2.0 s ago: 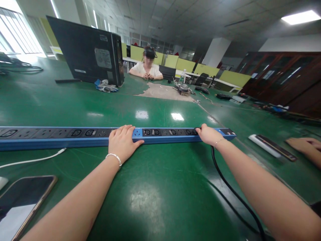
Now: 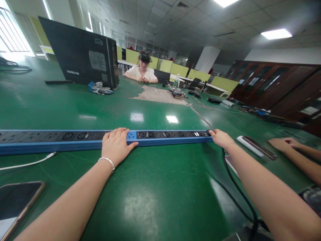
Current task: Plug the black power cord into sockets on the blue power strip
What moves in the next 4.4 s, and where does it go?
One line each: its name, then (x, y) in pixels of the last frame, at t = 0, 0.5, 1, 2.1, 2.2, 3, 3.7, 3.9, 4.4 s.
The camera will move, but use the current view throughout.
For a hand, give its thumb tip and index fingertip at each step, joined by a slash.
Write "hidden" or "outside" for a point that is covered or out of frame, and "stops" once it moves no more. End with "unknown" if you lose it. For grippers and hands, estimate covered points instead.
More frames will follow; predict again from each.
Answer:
black power cord with plug: (233, 180) (236, 178) hidden (235, 181) (235, 181) (216, 163) (217, 164) (216, 163) (209, 135)

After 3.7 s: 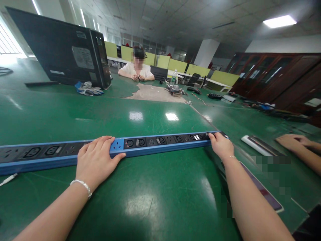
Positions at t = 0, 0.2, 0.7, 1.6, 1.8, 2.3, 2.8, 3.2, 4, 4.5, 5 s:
black power cord with plug: (221, 171) (219, 169) (211, 137) (244, 175) (241, 174) (240, 172) (247, 178) (244, 178) (260, 179) (237, 172) (236, 172)
right hand: (210, 134)/(212, 138) (211, 134)/(213, 137) (210, 134)/(212, 137) (225, 131)/(227, 138) (220, 132)/(222, 138) (214, 133)/(218, 137) (213, 133)/(217, 137) (214, 133)/(216, 136) (230, 120)/(231, 128) (210, 129)/(213, 135) (211, 131)/(213, 137)

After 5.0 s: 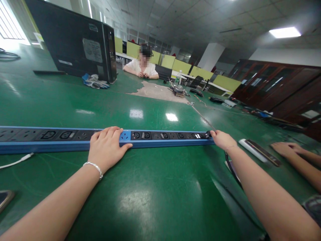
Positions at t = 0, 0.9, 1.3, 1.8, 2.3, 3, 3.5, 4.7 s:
black power cord with plug: (232, 171) (230, 169) (230, 172) (230, 168) (209, 136) (247, 182) (218, 175) (217, 180)
right hand: (211, 132)/(213, 137) (208, 133)/(210, 137) (208, 133)/(211, 137) (209, 133)/(211, 138) (210, 133)/(213, 139) (221, 124)/(221, 133) (192, 130)/(195, 137) (190, 133)/(193, 139)

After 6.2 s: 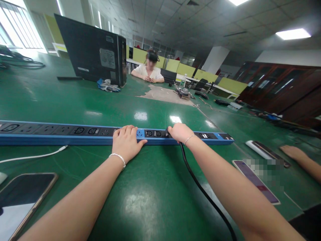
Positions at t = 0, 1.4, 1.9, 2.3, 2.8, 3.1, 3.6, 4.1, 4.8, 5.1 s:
black power cord with plug: (193, 176) (187, 183) (184, 178) (185, 184) (201, 182) (185, 180) (124, 190) (128, 189) (138, 193) (138, 192)
left hand: (146, 140)/(138, 129) (143, 140)/(138, 129) (163, 134)/(158, 132) (172, 132)/(166, 129) (184, 119)/(178, 117) (157, 105)/(151, 101) (138, 127)/(133, 128) (142, 128)/(137, 129) stops
right hand: (169, 128)/(172, 137) (165, 130)/(168, 136) (176, 134)/(172, 130) stops

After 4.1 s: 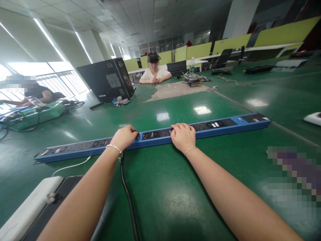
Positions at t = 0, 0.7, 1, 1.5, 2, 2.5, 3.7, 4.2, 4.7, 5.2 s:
black power cord with plug: (125, 187) (134, 191) (135, 190) (137, 190) (125, 194) (98, 198) (103, 199) (104, 198) (110, 193) (123, 190)
left hand: (137, 133)/(135, 134) (139, 134)/(136, 133) (138, 134)/(136, 134) (135, 131)/(132, 131) (105, 134)/(102, 134) (102, 137)/(100, 137) (111, 139)/(109, 139) (111, 139)/(109, 139) (99, 132)/(98, 132) (133, 133)/(131, 134)

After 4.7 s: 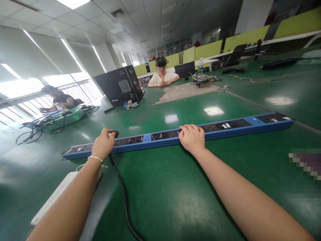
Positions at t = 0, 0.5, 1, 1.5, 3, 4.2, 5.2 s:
black power cord with plug: (123, 187) (135, 186) (139, 185) (138, 186) (145, 191) (167, 184) (173, 188)
left hand: (113, 132)/(112, 133) (143, 134)/(141, 134) (147, 133)/(144, 134) (145, 134)/(143, 135) (147, 134)/(144, 134) (172, 129)/(171, 127) (174, 131)/(172, 129)

